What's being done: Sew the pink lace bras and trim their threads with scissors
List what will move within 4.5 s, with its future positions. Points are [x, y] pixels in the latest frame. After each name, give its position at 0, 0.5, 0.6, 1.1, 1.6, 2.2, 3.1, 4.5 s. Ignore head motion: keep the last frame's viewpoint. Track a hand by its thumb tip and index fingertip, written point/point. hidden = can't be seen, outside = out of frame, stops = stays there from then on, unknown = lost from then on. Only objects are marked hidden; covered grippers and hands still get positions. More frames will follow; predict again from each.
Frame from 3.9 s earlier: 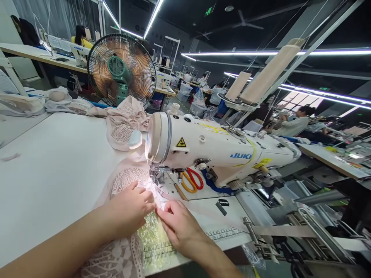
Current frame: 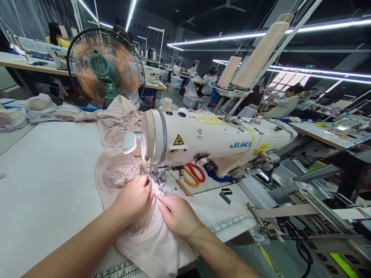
pink lace bra: [136, 205] [136, 204] [135, 204] [135, 196] [136, 191] [136, 182] [133, 166] [130, 157]
left hand: [149, 191]/[148, 190] [151, 190]/[149, 189] [149, 190]/[147, 190] [144, 202]/[142, 181] [131, 209]/[132, 181] [122, 190]/[127, 167] [123, 167]/[121, 156] [139, 197]/[149, 192]
right hand: [162, 206]/[163, 212] [161, 203]/[160, 210] [160, 202]/[159, 208] [161, 202]/[160, 206] [168, 208]/[156, 197] [168, 214]/[153, 186] [172, 219]/[159, 209] [171, 212]/[155, 192]

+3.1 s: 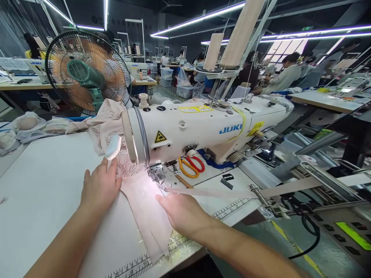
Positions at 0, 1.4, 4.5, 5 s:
pink lace bra: [129, 170] [124, 161] [114, 149] [109, 150]
red and orange scissors: [187, 165] [187, 165] [178, 172] [188, 174]
left hand: [119, 173]/[115, 162] [140, 199]/[150, 192] [126, 182]/[137, 167] [123, 179]/[136, 164]
right hand: [174, 215]/[161, 207] [173, 208]/[156, 191] [175, 171]/[181, 165] unknown

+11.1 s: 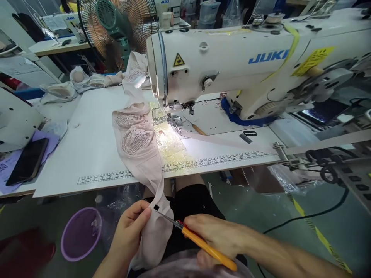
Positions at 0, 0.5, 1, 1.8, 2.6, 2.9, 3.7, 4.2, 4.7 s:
pink lace bra: [154, 239] [153, 243] [153, 242] [164, 238] [162, 222] [166, 223] [143, 218] [161, 224] [161, 230]
red and orange scissors: [183, 228] [177, 223] [176, 223] [183, 210] [232, 194] [235, 193] [180, 221] [185, 216] [186, 214]
left hand: [151, 208]/[150, 218] [153, 208]/[149, 221] [154, 208]/[149, 222] [170, 218]/[167, 211] [154, 214]/[160, 211] [157, 217]/[164, 212] [172, 220]/[177, 224] [146, 223]/[155, 217] [139, 249]/[139, 271]
right hand: [203, 266]/[200, 239] [188, 261]/[190, 233] [177, 253]/[190, 236] [168, 226]/[176, 213] [215, 191]/[221, 192] [218, 193]/[226, 193] [189, 226]/[181, 223] [193, 224]/[186, 219] [196, 223]/[189, 216]

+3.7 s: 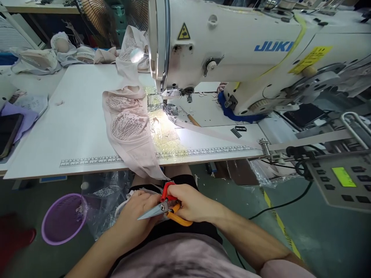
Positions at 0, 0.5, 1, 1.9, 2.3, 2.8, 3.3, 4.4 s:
pink lace bra: [130, 202] [148, 209] [148, 214] [152, 206] [154, 201] [152, 205] [156, 206] [137, 212]
red and orange scissors: [166, 205] [172, 201] [173, 199] [183, 198] [188, 197] [188, 196] [190, 196] [168, 212]
left hand: [160, 204]/[163, 209] [133, 208]/[143, 202] [124, 230]/[124, 250] [132, 200]/[129, 191] [133, 195]/[128, 199] [130, 190]/[126, 191] [140, 191]/[138, 198] [123, 189]/[123, 193]
right hand: [175, 210]/[168, 207] [179, 209]/[172, 203] [182, 207]/[176, 201] [183, 203]/[188, 203] [189, 205]/[187, 202] [182, 202]/[189, 200] [178, 199]/[185, 203] [164, 220]/[173, 213]

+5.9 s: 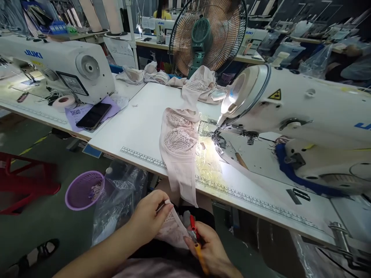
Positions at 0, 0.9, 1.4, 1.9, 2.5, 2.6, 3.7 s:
pink lace bra: [172, 229] [146, 209] [143, 207] [158, 211] [177, 218] [177, 218] [180, 227]
red and orange scissors: [195, 238] [202, 236] [217, 229] [225, 236] [224, 232] [225, 232] [211, 239]
left hand: [168, 202]/[166, 210] [147, 184]/[133, 186] unknown
right hand: [185, 236]/[193, 243] [200, 238]/[209, 245] [207, 228]/[217, 235] [217, 237]/[224, 246] [205, 231]/[216, 233] [205, 229]/[216, 233] [209, 270]/[209, 251]

